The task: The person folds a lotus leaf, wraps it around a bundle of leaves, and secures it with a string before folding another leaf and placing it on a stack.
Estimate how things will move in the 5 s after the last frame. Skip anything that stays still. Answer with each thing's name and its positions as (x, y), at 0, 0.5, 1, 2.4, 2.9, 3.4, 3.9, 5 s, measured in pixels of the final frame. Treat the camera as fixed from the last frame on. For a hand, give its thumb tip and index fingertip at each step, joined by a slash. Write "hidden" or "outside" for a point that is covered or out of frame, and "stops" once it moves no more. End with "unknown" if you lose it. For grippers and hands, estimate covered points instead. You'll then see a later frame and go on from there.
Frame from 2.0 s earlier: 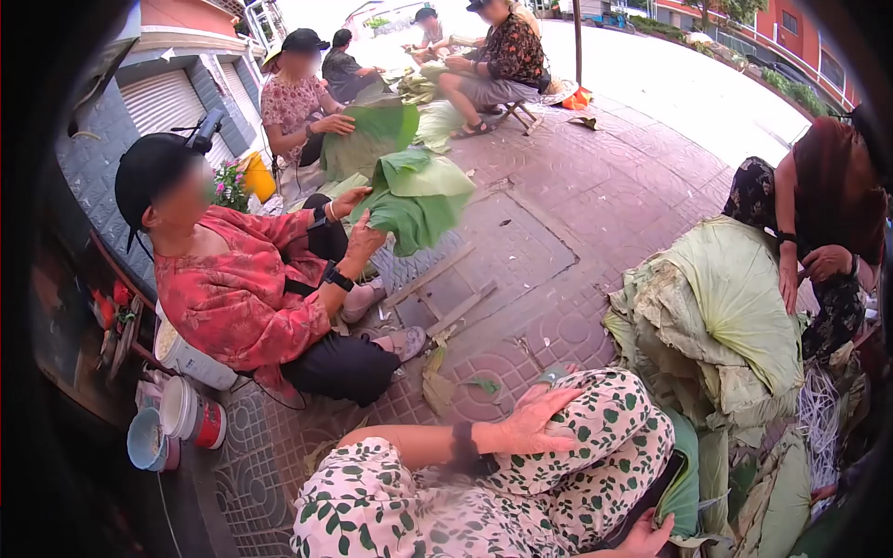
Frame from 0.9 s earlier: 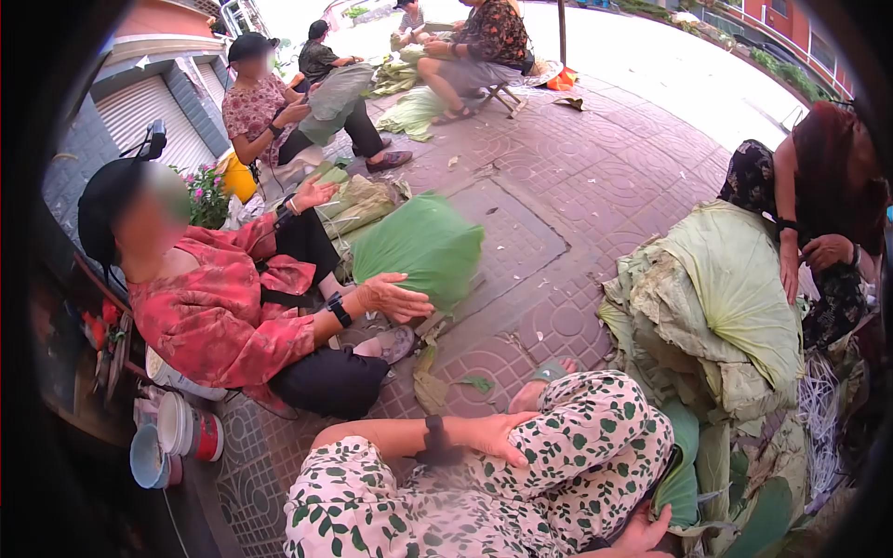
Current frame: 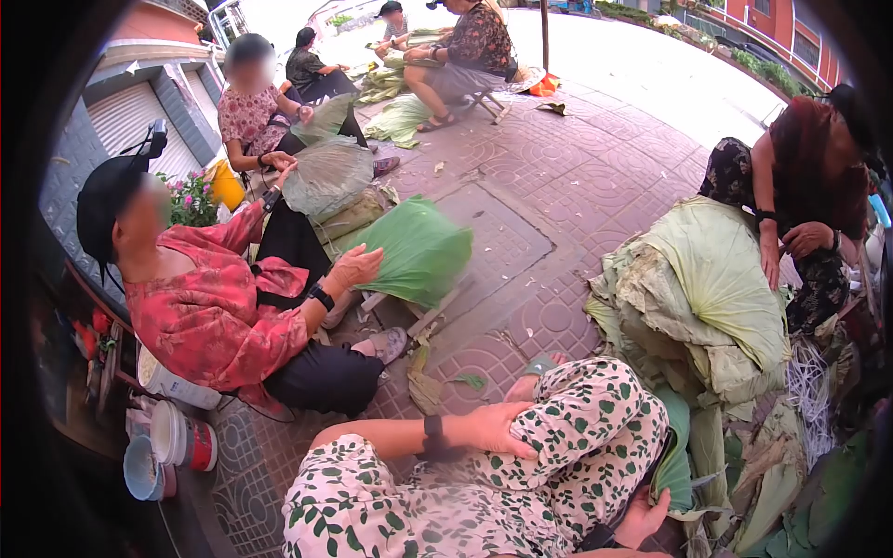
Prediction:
large green lotus leaf with pale, brown-patched underside: (674, 452) (676, 456) (709, 474) hidden (812, 243) (724, 295) stops
left hand: (527, 454)/(539, 410) (528, 459)/(529, 412) (523, 450)/(529, 406) (524, 451)/(532, 409) (524, 449)/(533, 407) (526, 447)/(537, 408) (523, 447)/(530, 405) (644, 460)/(662, 443)
right hand: (669, 492)/(665, 482) (677, 497)/(675, 492) (694, 516)/(705, 521) unknown

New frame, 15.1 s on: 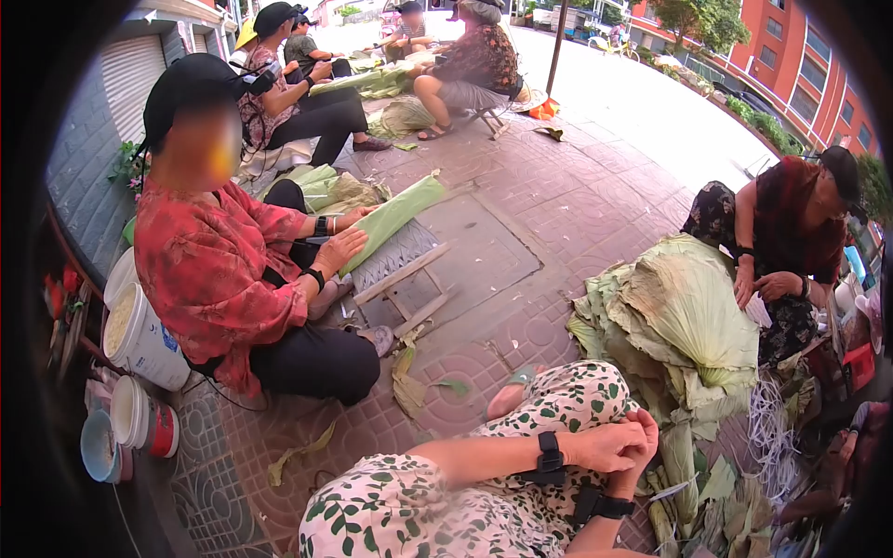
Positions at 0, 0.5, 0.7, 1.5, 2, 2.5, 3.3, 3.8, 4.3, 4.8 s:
left hand: (628, 465)/(644, 452) (625, 462)/(639, 448) (623, 463)/(637, 447) (603, 450)/(623, 426) (612, 458)/(632, 437) (611, 457)/(630, 440) (610, 455)/(640, 426) (609, 462)/(629, 440) stops
right hand: (641, 423)/(641, 411) (639, 420)/(638, 408) (634, 416)/(638, 404) (604, 387)/(606, 377) (620, 398)/(622, 387) stops

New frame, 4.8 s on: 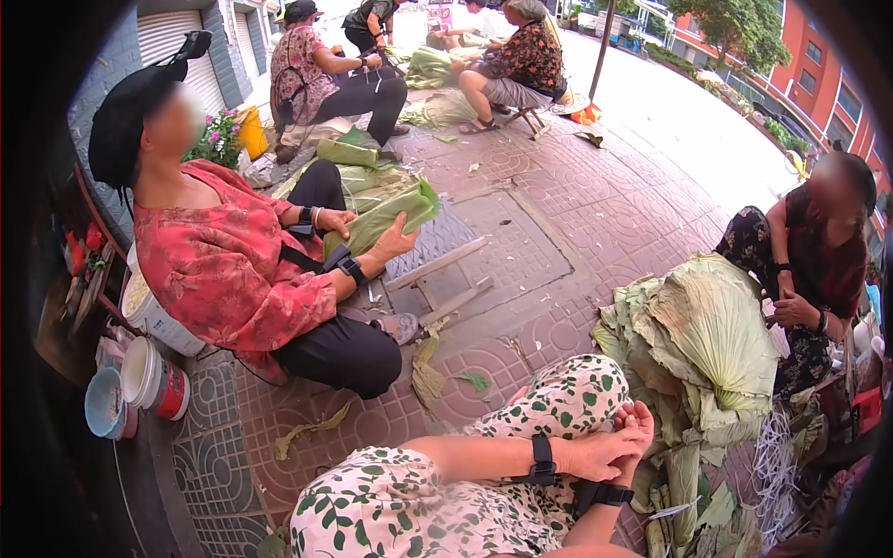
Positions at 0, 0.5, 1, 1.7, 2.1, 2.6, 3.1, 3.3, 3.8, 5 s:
left hand: (614, 475)/(637, 455) (615, 472)/(642, 453) (613, 476)/(641, 451) (614, 473)/(646, 441) stops

